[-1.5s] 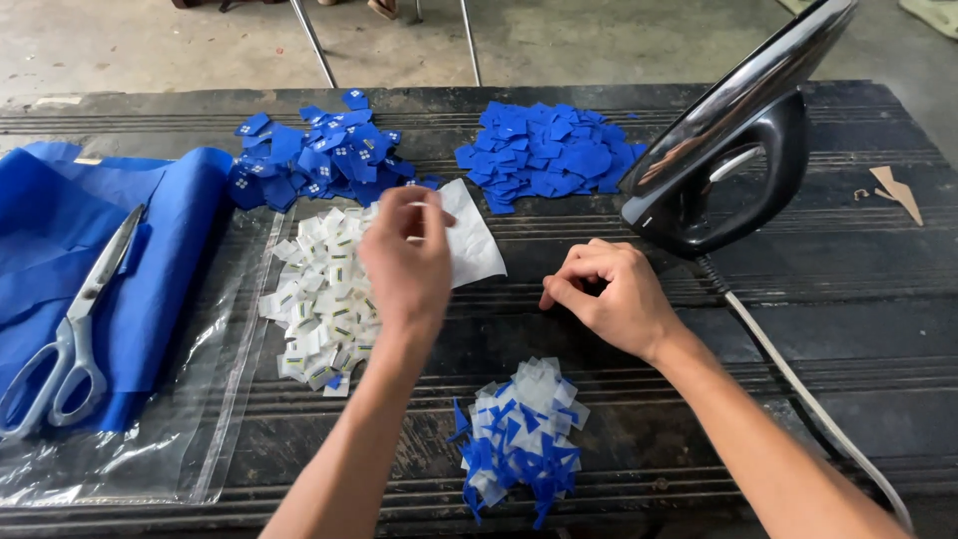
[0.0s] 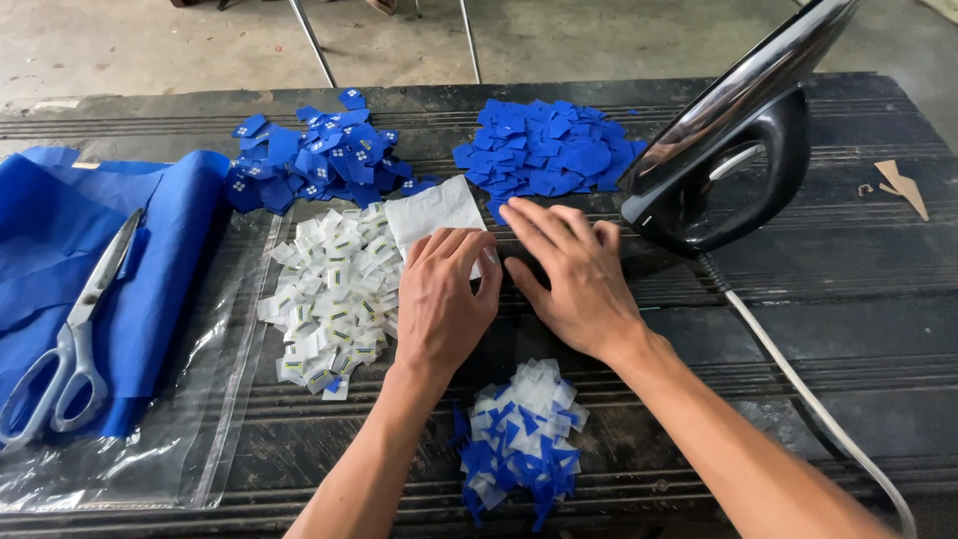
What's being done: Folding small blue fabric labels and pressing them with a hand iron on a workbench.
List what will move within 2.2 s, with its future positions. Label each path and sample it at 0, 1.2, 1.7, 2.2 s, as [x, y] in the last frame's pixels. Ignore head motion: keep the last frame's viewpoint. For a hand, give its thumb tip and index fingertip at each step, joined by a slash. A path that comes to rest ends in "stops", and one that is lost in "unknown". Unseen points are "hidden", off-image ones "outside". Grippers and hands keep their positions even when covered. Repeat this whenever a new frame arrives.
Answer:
small plain blue fabric label: [500, 210] [537, 255] stops
right hand: [509, 262]/[496, 211] [540, 258]/[544, 248] stops

